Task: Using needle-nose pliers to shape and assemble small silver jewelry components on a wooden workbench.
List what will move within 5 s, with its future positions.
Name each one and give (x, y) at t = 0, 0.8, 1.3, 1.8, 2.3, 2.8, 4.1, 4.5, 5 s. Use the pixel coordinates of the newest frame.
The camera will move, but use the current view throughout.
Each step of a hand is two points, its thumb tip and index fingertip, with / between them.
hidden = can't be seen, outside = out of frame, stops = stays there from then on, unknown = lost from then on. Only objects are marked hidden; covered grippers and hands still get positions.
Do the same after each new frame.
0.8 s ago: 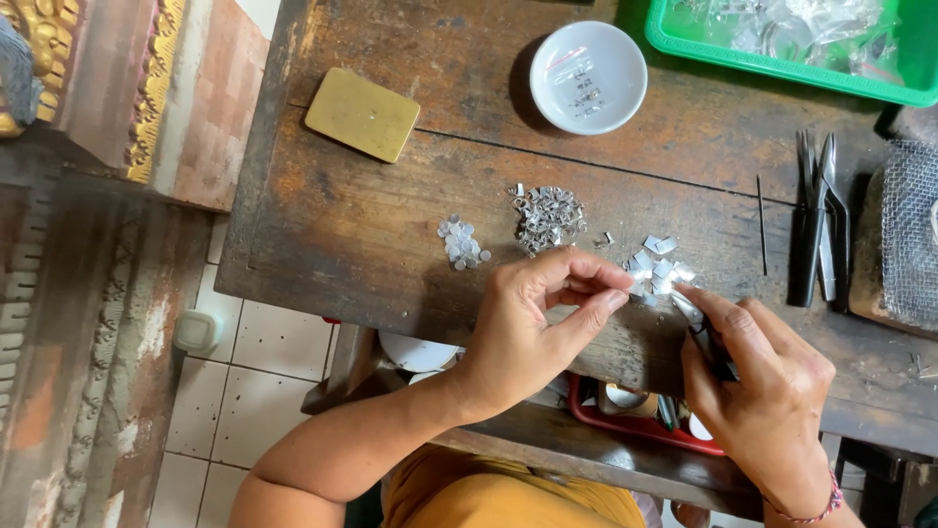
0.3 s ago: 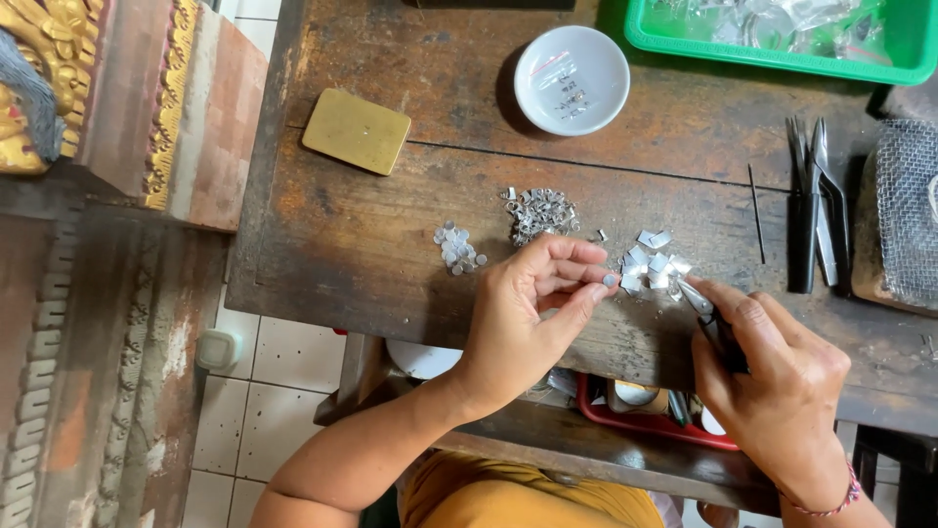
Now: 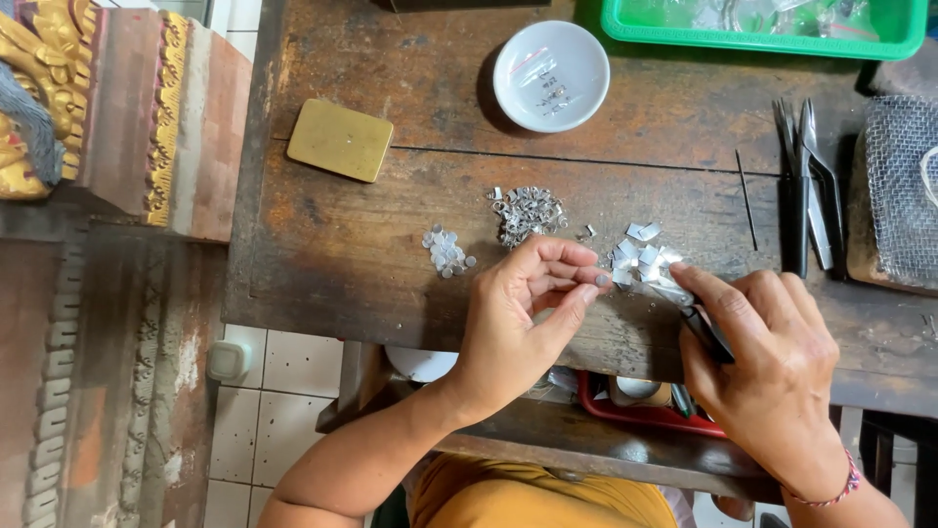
black-handled pointed pliers: (698, 323) (660, 336) (660, 340) (661, 343) (661, 339) (661, 343) (660, 344) (663, 347) (695, 321)
small round silver piece: (602, 280) (612, 305) (614, 308) (616, 309) (615, 307) (615, 306) (615, 307) (617, 306) (608, 296)
left hand: (597, 293)/(592, 267) (613, 312)/(590, 278) (617, 317)/(591, 283) (616, 317)/(592, 286) (613, 313)/(585, 272) (611, 311)/(583, 274) (613, 312)/(580, 273) (614, 312)/(586, 275) (600, 295)/(614, 289)
right hand: (702, 311)/(680, 269) (663, 327)/(641, 286) (665, 336)/(636, 292) (668, 347)/(638, 299) (666, 342)/(637, 295) (667, 352)/(638, 301) (667, 356)/(636, 303) (666, 360)/(638, 306) (705, 341)/(678, 280)

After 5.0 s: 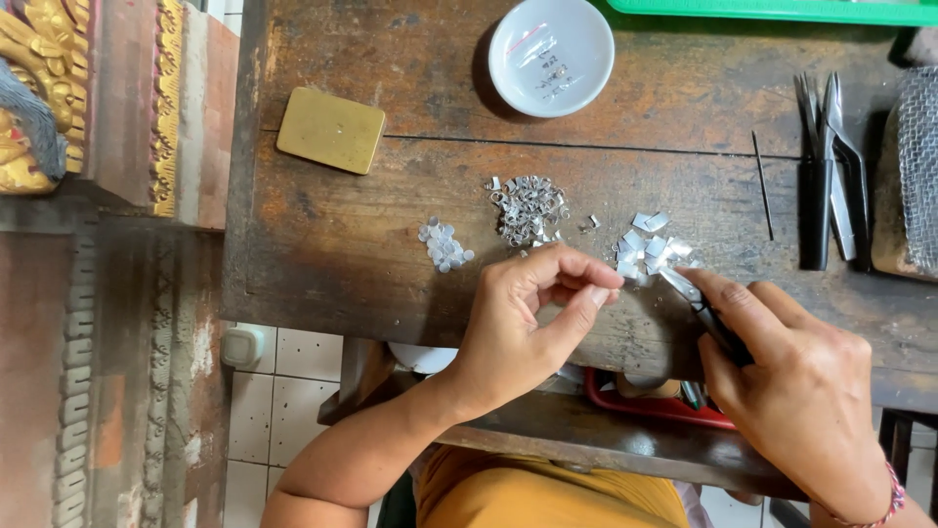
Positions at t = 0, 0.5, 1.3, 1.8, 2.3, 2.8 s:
black-handled pointed pliers: (705, 314) (695, 325) (685, 324) (662, 328) stops
small round silver piece: (611, 292) (595, 264) (609, 273) (607, 292) stops
left hand: (603, 291)/(617, 285) (581, 271)/(588, 251) (600, 286)/(604, 272) (601, 295)/(612, 275) stops
right hand: (716, 335)/(688, 271) (707, 329)/(670, 282) (699, 324)/(670, 279) (678, 319)/(645, 281) (673, 322)/(646, 283) (681, 327)/(646, 283)

